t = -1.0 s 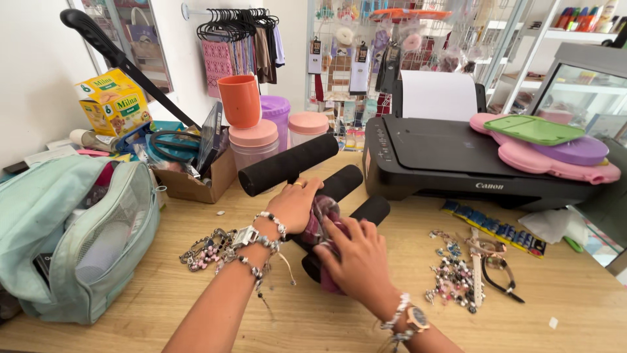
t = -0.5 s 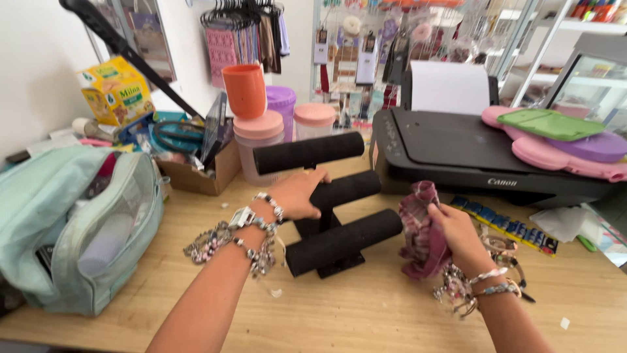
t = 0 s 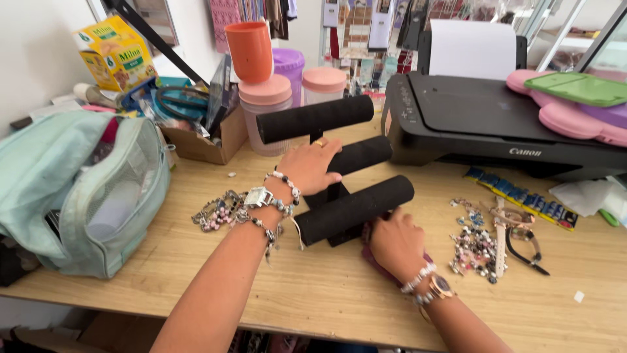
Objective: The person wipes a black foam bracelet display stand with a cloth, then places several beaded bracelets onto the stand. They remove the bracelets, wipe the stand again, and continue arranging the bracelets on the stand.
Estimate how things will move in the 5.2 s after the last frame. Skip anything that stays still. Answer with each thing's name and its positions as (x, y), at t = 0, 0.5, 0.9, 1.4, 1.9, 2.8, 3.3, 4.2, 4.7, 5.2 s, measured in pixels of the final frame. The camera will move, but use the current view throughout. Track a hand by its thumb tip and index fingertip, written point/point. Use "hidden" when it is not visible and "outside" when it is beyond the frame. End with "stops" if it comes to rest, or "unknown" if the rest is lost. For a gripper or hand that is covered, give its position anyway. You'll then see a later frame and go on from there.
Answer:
black three-tier bracelet display stand: (333, 169) (335, 168) (334, 170) (337, 167) (338, 169) (343, 173) (340, 173) (340, 187) (344, 185) (345, 190)
maroon plaid cloth: (377, 253) (399, 265) (401, 291) (404, 270) (360, 285) (401, 286) (394, 295) (480, 234) (429, 194) (432, 178)
left hand: (338, 178)/(336, 149) (339, 178)/(337, 150) (341, 179)/(336, 149) (307, 187)/(295, 159) (317, 192)/(299, 166) (272, 152)/(257, 129) (273, 160)/(268, 133) (282, 133)/(283, 117) (300, 150)/(281, 136) (314, 125)/(307, 110)
right hand: (370, 233)/(376, 224) (390, 238)/(382, 232) (387, 264)/(373, 261) (381, 242)/(371, 234) (349, 272)/(340, 258) (391, 255)/(383, 247) (382, 272)/(351, 248) (464, 198)/(452, 187) (414, 161)/(402, 148) (427, 143)/(414, 119)

